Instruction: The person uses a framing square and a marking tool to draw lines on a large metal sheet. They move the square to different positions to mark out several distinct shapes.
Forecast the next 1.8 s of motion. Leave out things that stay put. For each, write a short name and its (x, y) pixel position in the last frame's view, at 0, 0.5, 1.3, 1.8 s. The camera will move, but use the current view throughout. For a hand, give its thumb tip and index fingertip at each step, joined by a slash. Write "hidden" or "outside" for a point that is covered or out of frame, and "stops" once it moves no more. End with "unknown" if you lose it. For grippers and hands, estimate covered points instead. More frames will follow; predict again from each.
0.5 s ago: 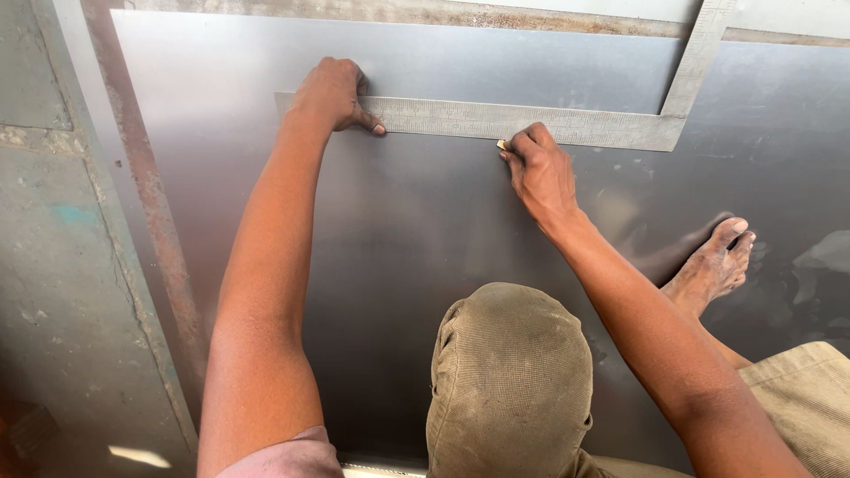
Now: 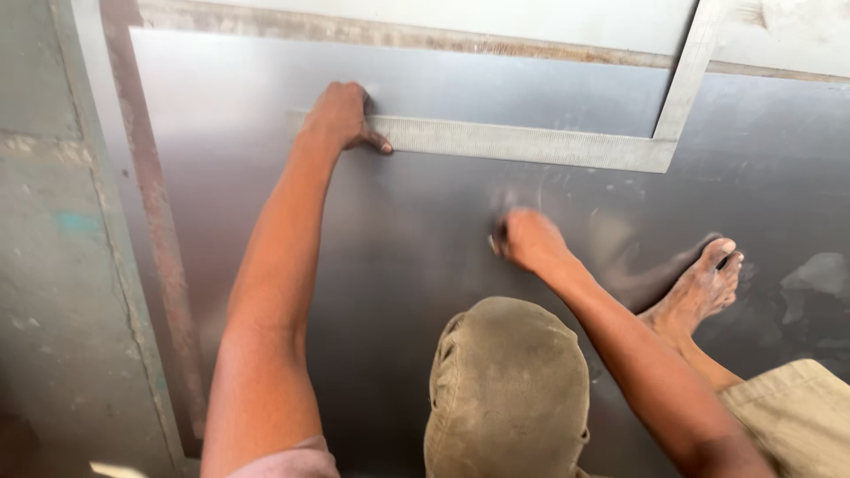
small yellow marking tool: (495, 243) (510, 172) (484, 170) (476, 165)
right hand: (502, 231)/(503, 220) (500, 174)/(506, 166) (475, 174)/(481, 165) (482, 178)/(481, 178)

